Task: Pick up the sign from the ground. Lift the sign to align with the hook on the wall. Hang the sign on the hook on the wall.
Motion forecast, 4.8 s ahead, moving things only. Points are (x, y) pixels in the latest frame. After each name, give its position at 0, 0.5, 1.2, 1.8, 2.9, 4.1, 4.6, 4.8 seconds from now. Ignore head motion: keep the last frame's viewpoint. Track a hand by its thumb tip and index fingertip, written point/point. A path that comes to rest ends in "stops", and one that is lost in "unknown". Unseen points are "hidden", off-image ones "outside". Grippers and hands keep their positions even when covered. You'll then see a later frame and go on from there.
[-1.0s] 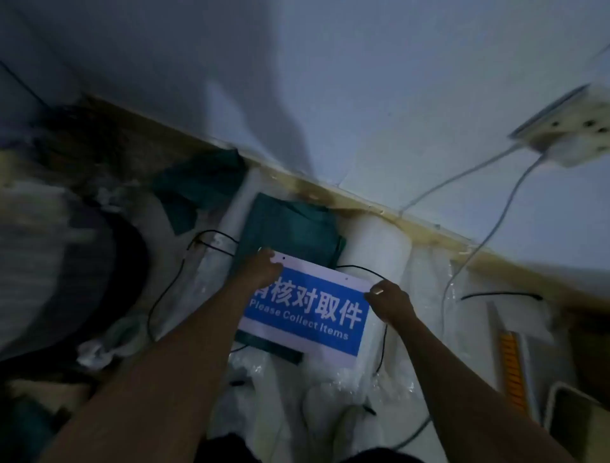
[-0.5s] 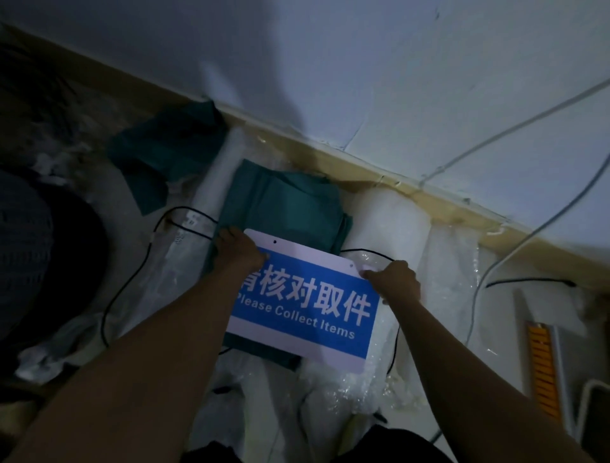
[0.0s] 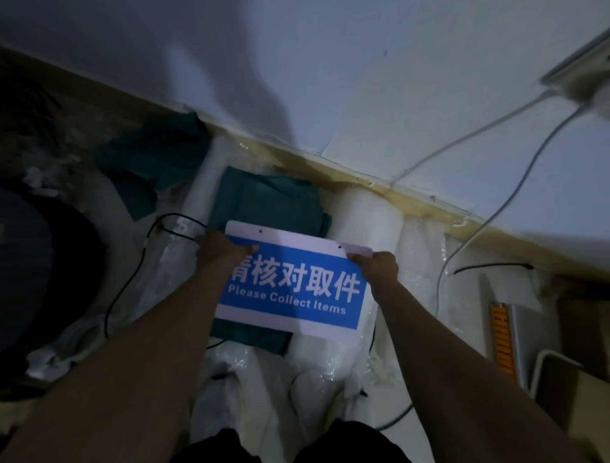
blue and white sign: (293, 283) (297, 139) hidden hidden hidden hidden hidden hidden
left hand: (265, 245)/(220, 240) outside/(38, 15) unknown
right hand: (346, 253)/(360, 263) (520, 63)/(533, 123) unknown

